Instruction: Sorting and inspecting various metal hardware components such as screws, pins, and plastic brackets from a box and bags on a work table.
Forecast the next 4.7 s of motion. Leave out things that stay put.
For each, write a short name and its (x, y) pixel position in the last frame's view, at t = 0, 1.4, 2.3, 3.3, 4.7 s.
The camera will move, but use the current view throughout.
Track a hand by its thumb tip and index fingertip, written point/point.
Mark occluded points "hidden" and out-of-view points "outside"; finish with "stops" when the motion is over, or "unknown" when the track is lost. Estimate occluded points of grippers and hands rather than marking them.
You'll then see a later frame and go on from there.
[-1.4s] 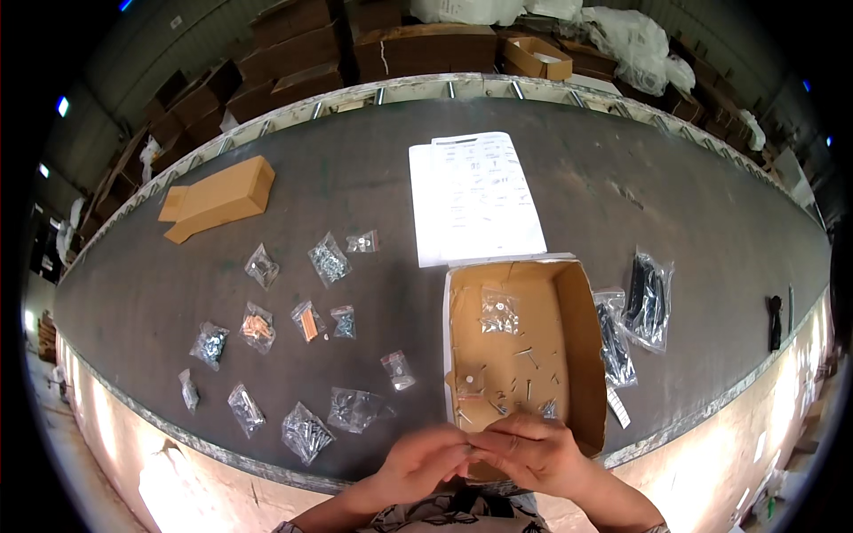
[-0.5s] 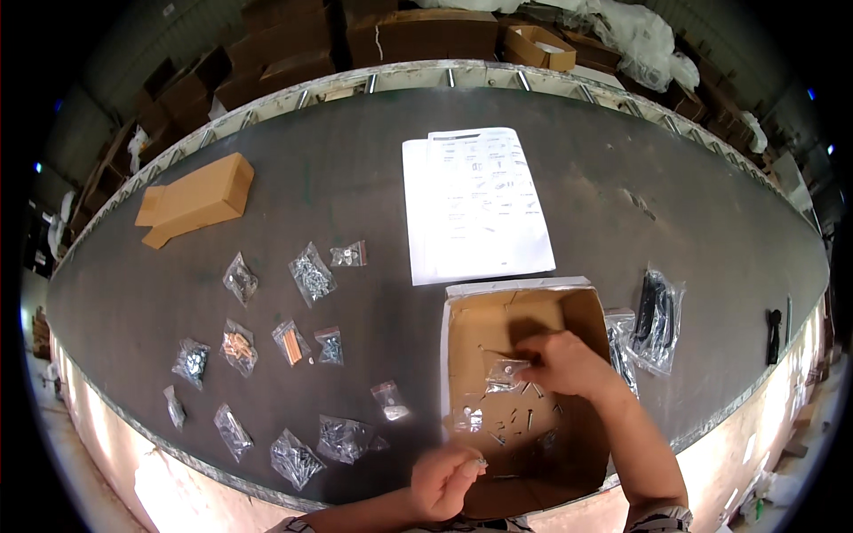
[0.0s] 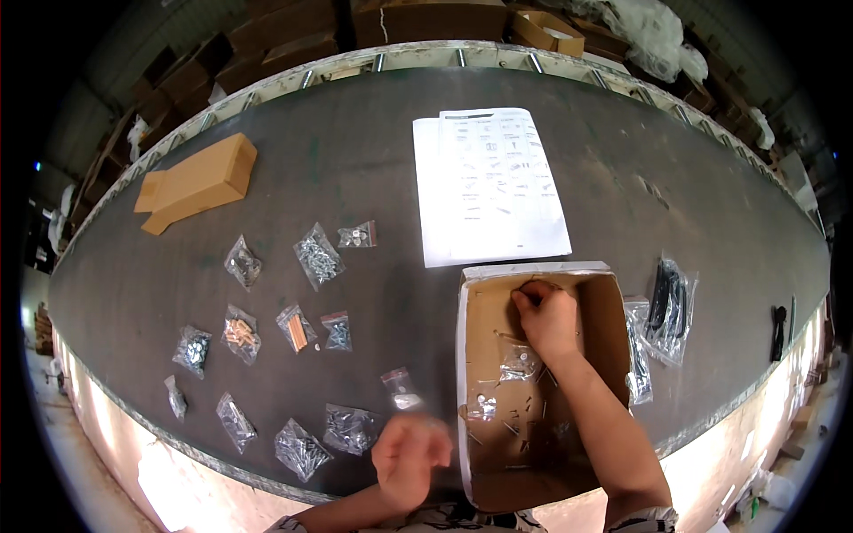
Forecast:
small red-striped zip bag of hardware: (481, 402) (481, 402) (480, 408) (553, 387) (553, 387)
short silver screw: hidden (436, 410) (361, 382) (375, 379) (376, 373)
left hand: (413, 429)/(430, 433) (420, 418)/(436, 421) (351, 390)/(372, 390) (364, 385)/(381, 389) (363, 379)/(381, 382)
right hand: (519, 294)/(524, 294) (529, 369)/(527, 344) (499, 419)/(497, 412) (477, 440)/(480, 433) (541, 418)/(540, 409)

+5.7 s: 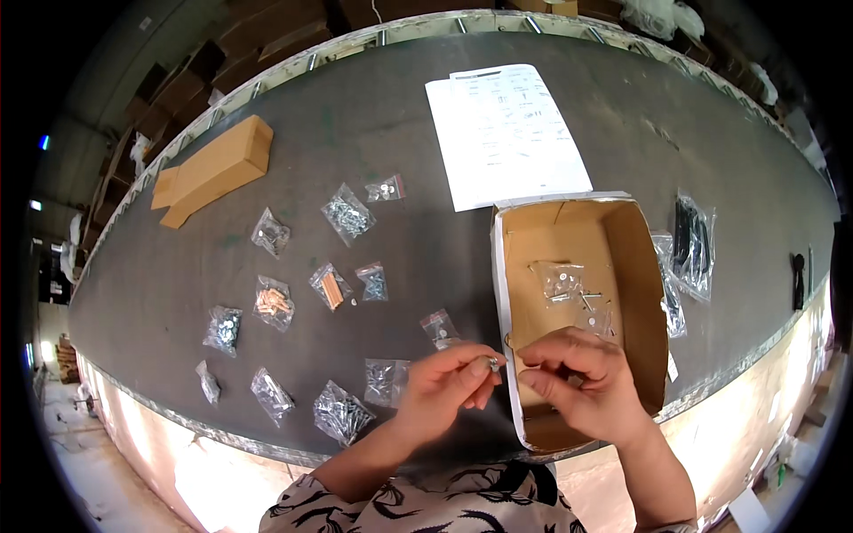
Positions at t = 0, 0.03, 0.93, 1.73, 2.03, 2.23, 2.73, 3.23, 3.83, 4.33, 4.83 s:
short silver screw: (493, 364) (495, 366) (503, 382) (503, 372) (506, 374) (498, 375) (468, 374) (454, 380) (480, 376) (492, 373) (411, 295)
left hand: (478, 359)/(499, 354) (480, 360)/(502, 357) (492, 375)/(510, 389) (483, 380)/(510, 376) (508, 386)/(520, 385) (497, 379)/(513, 385) (475, 380)/(489, 387) (455, 381)/(477, 387) (376, 283)/(368, 286) (388, 296)/(372, 282) (385, 297)/(369, 279)
right hand: (538, 378)/(537, 356) (528, 383)/(527, 358) (507, 398)/(510, 372) (518, 378)/(514, 362) (519, 381)/(518, 372) (510, 382)/(509, 371) (484, 383)/(482, 369) (468, 386)/(468, 374) (494, 380)/(498, 374) (503, 379)/(507, 371) (416, 288)/(421, 291)

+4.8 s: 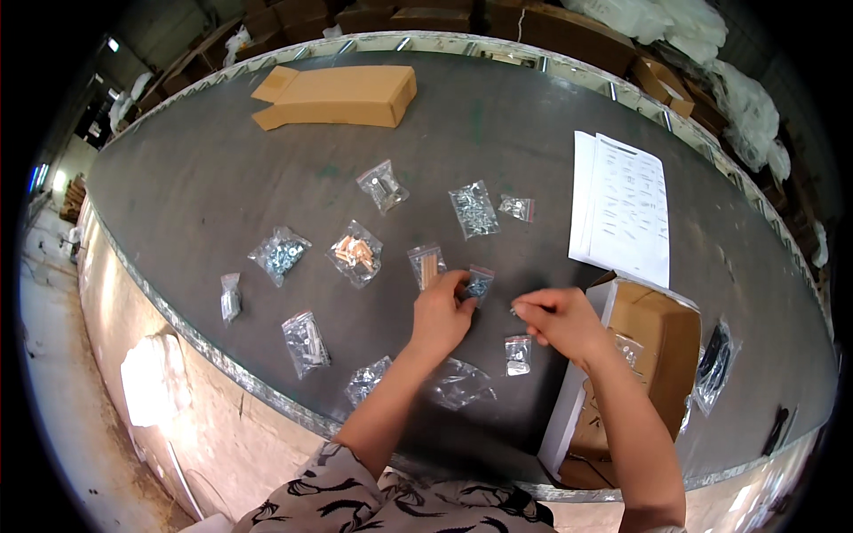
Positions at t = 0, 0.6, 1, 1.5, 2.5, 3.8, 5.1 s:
short silver screw: (513, 312) (494, 293) (494, 293) (494, 293) (494, 294) (495, 300) (495, 302)
left hand: (471, 300)/(465, 277) (476, 301)/(469, 276) (459, 301)/(454, 281) (466, 314)/(465, 297) (484, 301)/(488, 288) (502, 310)/(493, 292) (521, 404)/(520, 397)
right hand: (520, 308)/(517, 311) (513, 287)/(511, 289) (641, 344)/(632, 338) (657, 428)/(651, 424) (663, 462)/(659, 456) (662, 456)/(659, 450) (593, 426)/(606, 402)

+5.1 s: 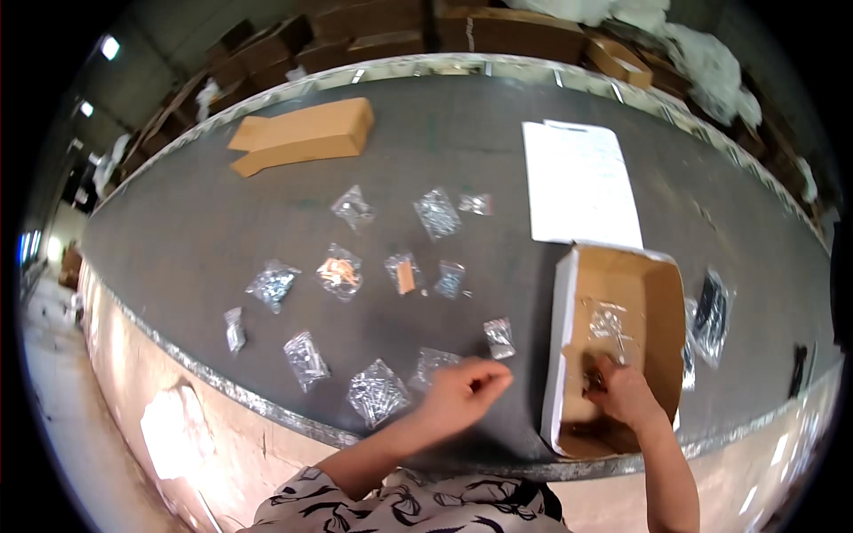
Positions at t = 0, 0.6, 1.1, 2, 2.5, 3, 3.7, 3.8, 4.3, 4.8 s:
zip bag of white plastic brackets: (235, 329) (235, 329) (235, 329) (336, 324) (500, 345) (497, 330) (503, 328) stops
thin metal pin: hidden hidden hidden (571, 381) (547, 333) (553, 346) (520, 372) (528, 366) (547, 350) (542, 351)
left hand: (505, 381)/(504, 375) (385, 389)/(383, 387) (212, 356)/(212, 359) (324, 337)/(356, 311) (473, 350)/(519, 334) (473, 334)/(520, 322) (491, 332)/(523, 318) (493, 334)/(520, 316) (500, 343)/(514, 312) (495, 340)/(509, 312)
right hand: (591, 395)/(598, 370) (630, 374)/(633, 369) (638, 390)/(643, 379) (579, 397)/(581, 390) (554, 351)/(553, 336) (560, 360)/(556, 345) (528, 373)/(534, 354) (532, 372)/(537, 356) (550, 357)/(544, 353) (545, 358)/(539, 352)

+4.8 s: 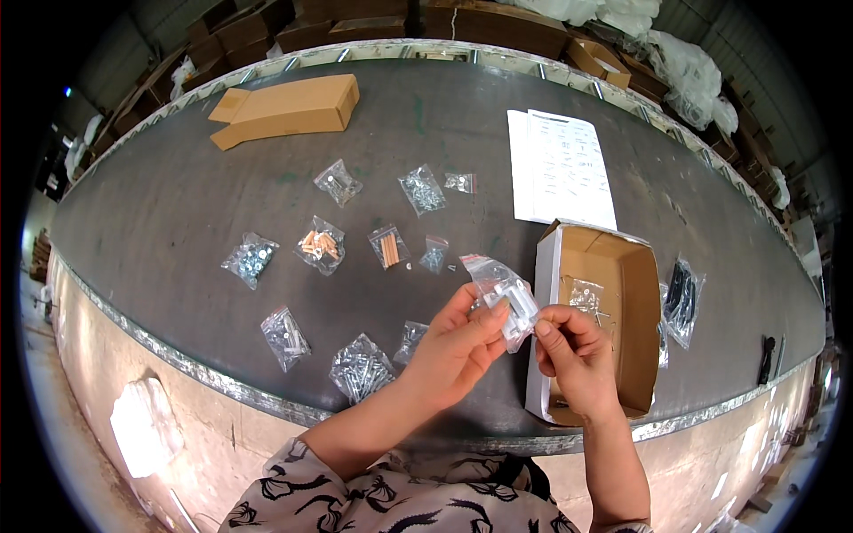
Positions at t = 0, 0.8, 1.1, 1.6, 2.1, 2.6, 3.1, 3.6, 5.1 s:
zip bag of white plastic brackets: (507, 301) (500, 290) (504, 291) (506, 290) (509, 288) (515, 288) (517, 300) (516, 318) (479, 338)
thin metal pin: (538, 320) (536, 325) (541, 326) (544, 326) (544, 324) (546, 324) (576, 285) hidden hidden
left hand: (496, 307)/(507, 281) (486, 290)/(508, 272) (489, 296)/(516, 271) (490, 299)/(520, 270) (496, 299)/(522, 266) (504, 299)/(527, 268) (500, 301)/(530, 277) (494, 306)/(534, 298) (476, 315)/(487, 316)
right hand: (542, 326)/(535, 321) (538, 334)/(538, 318) (544, 336)/(545, 321) (546, 335)/(546, 323) (546, 333)/(548, 320) (548, 334)/(550, 319) (579, 298)/(575, 286) (558, 282)/(545, 274) (507, 334)/(510, 332)

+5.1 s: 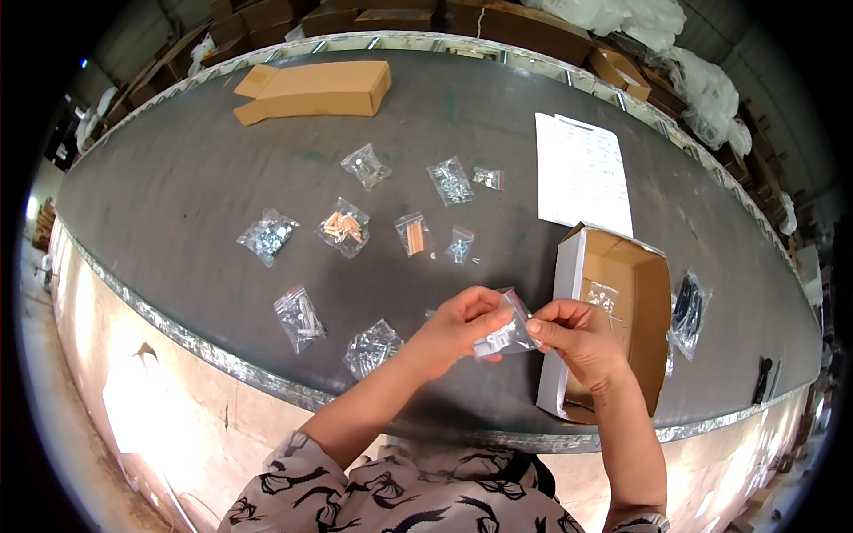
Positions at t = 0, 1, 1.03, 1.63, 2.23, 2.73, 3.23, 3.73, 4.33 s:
zip bag of white plastic brackets: (504, 329) (484, 397) (484, 397) (482, 397) (481, 399) (482, 380) (467, 366) (420, 296) (417, 291)
left hand: (504, 306)/(511, 309) (486, 401)/(473, 401) (486, 398)/(475, 398) (478, 401)/(471, 397) (475, 407)/(471, 405) (466, 415)/(456, 372) (454, 389)/(448, 357) (411, 312)/(413, 278) (419, 316)/(416, 255)
right hand: (533, 326)/(535, 325) (487, 407)/(499, 399) (486, 407)/(498, 399) (490, 403)/(500, 393) (499, 390)/(501, 391) (510, 377)/(505, 379) (504, 359)/(495, 360) (453, 259)/(427, 267) (428, 262)/(415, 268)

